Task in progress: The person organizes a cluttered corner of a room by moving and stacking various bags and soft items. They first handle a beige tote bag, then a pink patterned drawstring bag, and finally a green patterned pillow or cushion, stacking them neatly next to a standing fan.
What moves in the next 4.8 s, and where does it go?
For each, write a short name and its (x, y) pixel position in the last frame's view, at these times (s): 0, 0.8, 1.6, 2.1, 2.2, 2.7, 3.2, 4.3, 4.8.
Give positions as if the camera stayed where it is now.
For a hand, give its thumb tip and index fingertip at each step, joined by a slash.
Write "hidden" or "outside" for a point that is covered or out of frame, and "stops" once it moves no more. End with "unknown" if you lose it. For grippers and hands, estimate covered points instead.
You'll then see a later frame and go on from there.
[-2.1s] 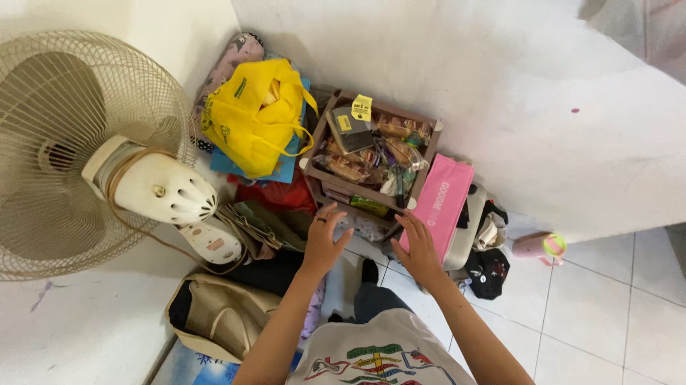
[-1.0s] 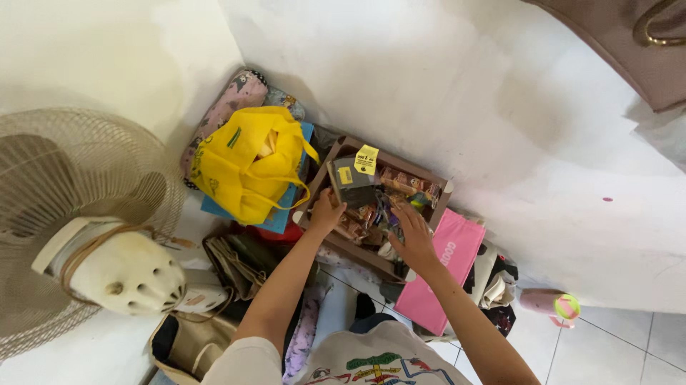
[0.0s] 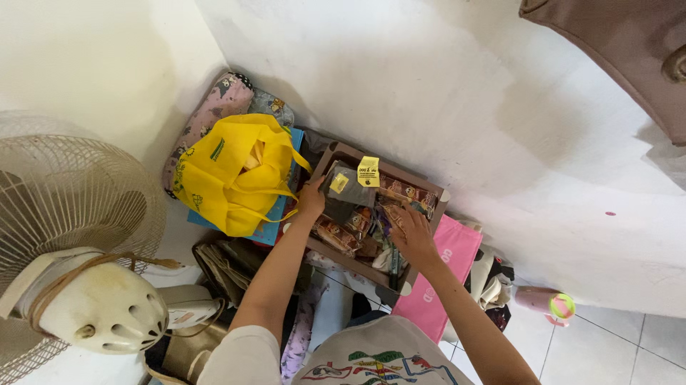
dark flat case with yellow label: (349, 189) (349, 191) (345, 191) (345, 191) (345, 191) (336, 189) (333, 189) (322, 183) (322, 183)
clear-wrapped brown snack packet: (396, 220) (404, 227) (401, 220) (394, 203) (393, 203) (373, 199) stops
left hand: (319, 193)/(322, 179) (359, 208)/(363, 190) (404, 234)/(414, 228) (392, 220)/(400, 206) (388, 221)/(397, 207) (369, 198)/(369, 176) (362, 188)/(348, 166) (344, 237)/(337, 213) (332, 235)/(322, 215)
right hand: (392, 232)/(397, 207) (421, 217)/(428, 194) (414, 212)/(421, 198) (410, 206)/(416, 193) (406, 209)/(410, 192) (382, 225)/(398, 189) (383, 224)/(396, 190) (364, 223)/(364, 193) (348, 228)/(348, 201)

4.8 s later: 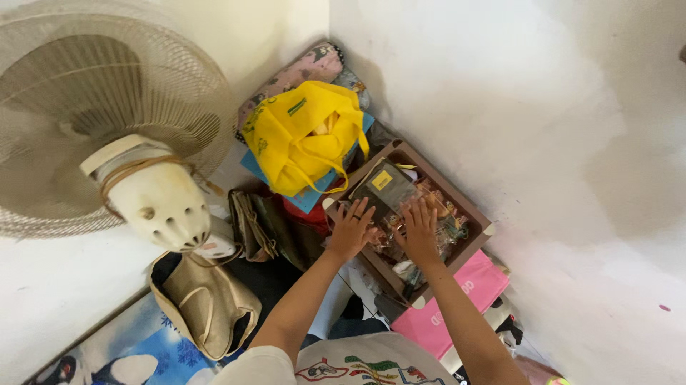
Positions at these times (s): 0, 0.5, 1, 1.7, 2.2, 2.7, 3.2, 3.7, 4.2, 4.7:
left hand: (376, 229)/(373, 207) (320, 253)/(314, 231) (244, 294)/(233, 280) (155, 379)/(131, 372) outside (117, 375)/(89, 379) (126, 358)/(101, 361) (148, 351)/(123, 353) (182, 343)/(161, 351) (215, 331)/(192, 339)
right hand: (392, 227)/(403, 203) (354, 240)/(355, 214) (307, 271)/(302, 247) (228, 320)/(212, 298) (196, 334)/(179, 312) (167, 306)/(152, 285) (173, 300)/(154, 283) (179, 297)/(164, 279) (204, 294)/(202, 271) (236, 283)/(247, 265)

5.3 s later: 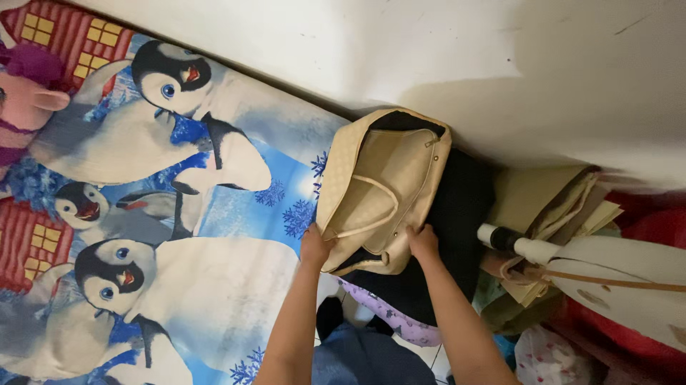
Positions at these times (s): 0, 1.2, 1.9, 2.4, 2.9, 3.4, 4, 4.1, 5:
beige checkered tote bag: (383, 190) (386, 215) (415, 279) (463, 349) outside hidden hidden hidden hidden
left hand: (336, 239)/(315, 225) (334, 258)/(327, 249) (329, 305)/(322, 289) (331, 352)/(319, 329) outside outside outside outside unknown
right hand: (406, 223)/(422, 224) (424, 242)/(426, 241) (468, 285)/(463, 283) (514, 324)/(523, 321) outside outside unknown

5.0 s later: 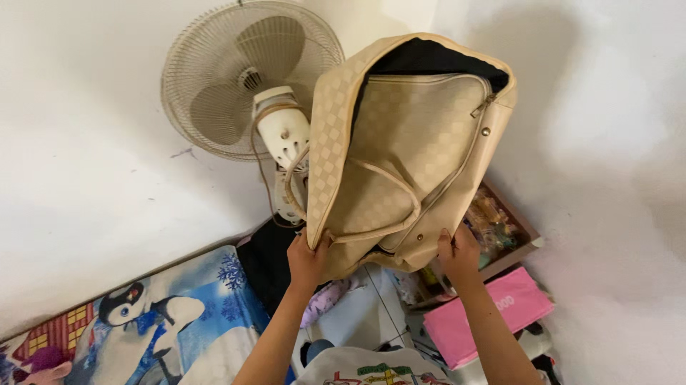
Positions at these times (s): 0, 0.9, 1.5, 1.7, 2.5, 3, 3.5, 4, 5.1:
beige checkered tote bag: (405, 155) (471, 126) (437, 86) (427, 87) (403, 107) (399, 123) (393, 133) (387, 149) (388, 143)
left hand: (328, 234)/(321, 230) (377, 186)/(369, 182) (368, 115)/(355, 113) (363, 107)/(354, 101) (367, 117)/(357, 99) (399, 127)/(382, 108) (391, 128)/(379, 117) (387, 135)/(375, 125) (382, 131)/(373, 127)
right hand: (445, 231)/(443, 224) (487, 198)/(488, 197) (461, 139)/(460, 142) (451, 135)/(450, 138) (427, 137)/(436, 134) (425, 138)/(447, 115) (413, 126)/(426, 103) (405, 137)/(418, 124) (417, 143)/(426, 123)

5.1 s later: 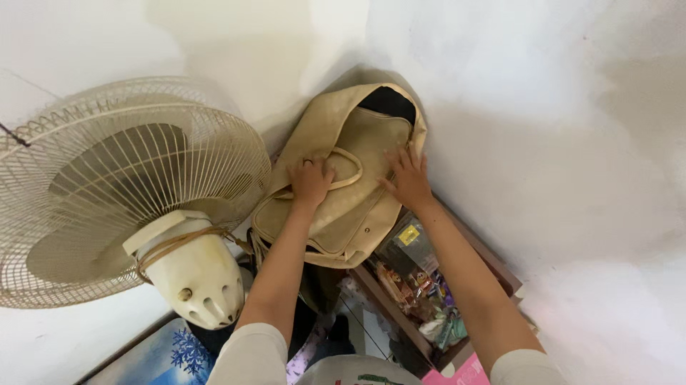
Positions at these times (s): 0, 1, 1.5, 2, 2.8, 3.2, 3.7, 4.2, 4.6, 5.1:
beige checkered tote bag: (343, 174) (349, 165) (355, 156) stops
left hand: (332, 167)/(319, 159) (327, 225)/(315, 207) (303, 272)/(306, 255) (289, 313)/(295, 298) (289, 356)/(282, 344) (275, 377)/(265, 365) outside outside outside outside
right hand: (379, 180)/(387, 151) (398, 221)/(411, 192) (387, 237)/(402, 208) (386, 259)/(398, 228) (387, 306)/(390, 276) (367, 327)/(367, 299) (335, 343)/(332, 312) (279, 372)/(270, 344) (265, 381)/(257, 355) (268, 380)/(262, 354)

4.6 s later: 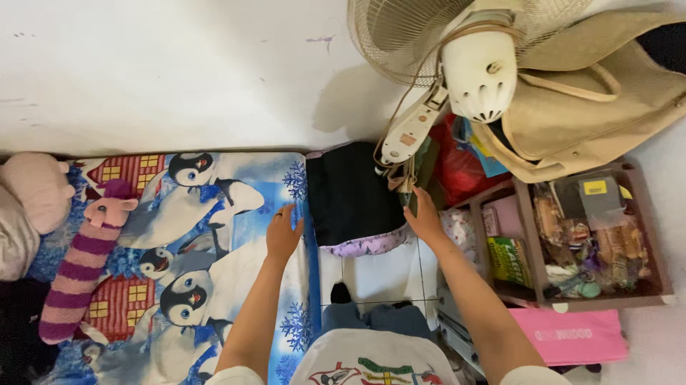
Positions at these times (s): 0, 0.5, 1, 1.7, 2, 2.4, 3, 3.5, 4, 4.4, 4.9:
pink patterned cushion with black backing: (356, 199) (356, 199) (356, 199) (356, 199) (356, 199) (360, 216) (362, 215) (361, 217) (361, 225) (364, 231) (362, 224)
left hand: (301, 220)/(293, 205) (301, 225)/(287, 213) (318, 229)/(303, 221) (326, 248)/(315, 253) (330, 248)/(319, 256) (333, 245)/(314, 251) (328, 243)/(325, 246) (335, 241)/(331, 240) (347, 241)/(336, 236) (359, 245)/(349, 237) (370, 253)/(360, 241)
right hand: (406, 208)/(414, 187) (394, 216)/(403, 196) (386, 228)/(394, 208) (342, 247)/(342, 225) (337, 253)/(331, 232) (343, 238)/(339, 217) (344, 238)/(342, 216) (341, 228)/(349, 224) (351, 226)/(353, 232) (365, 225)/(361, 229) (349, 240)/(365, 215)

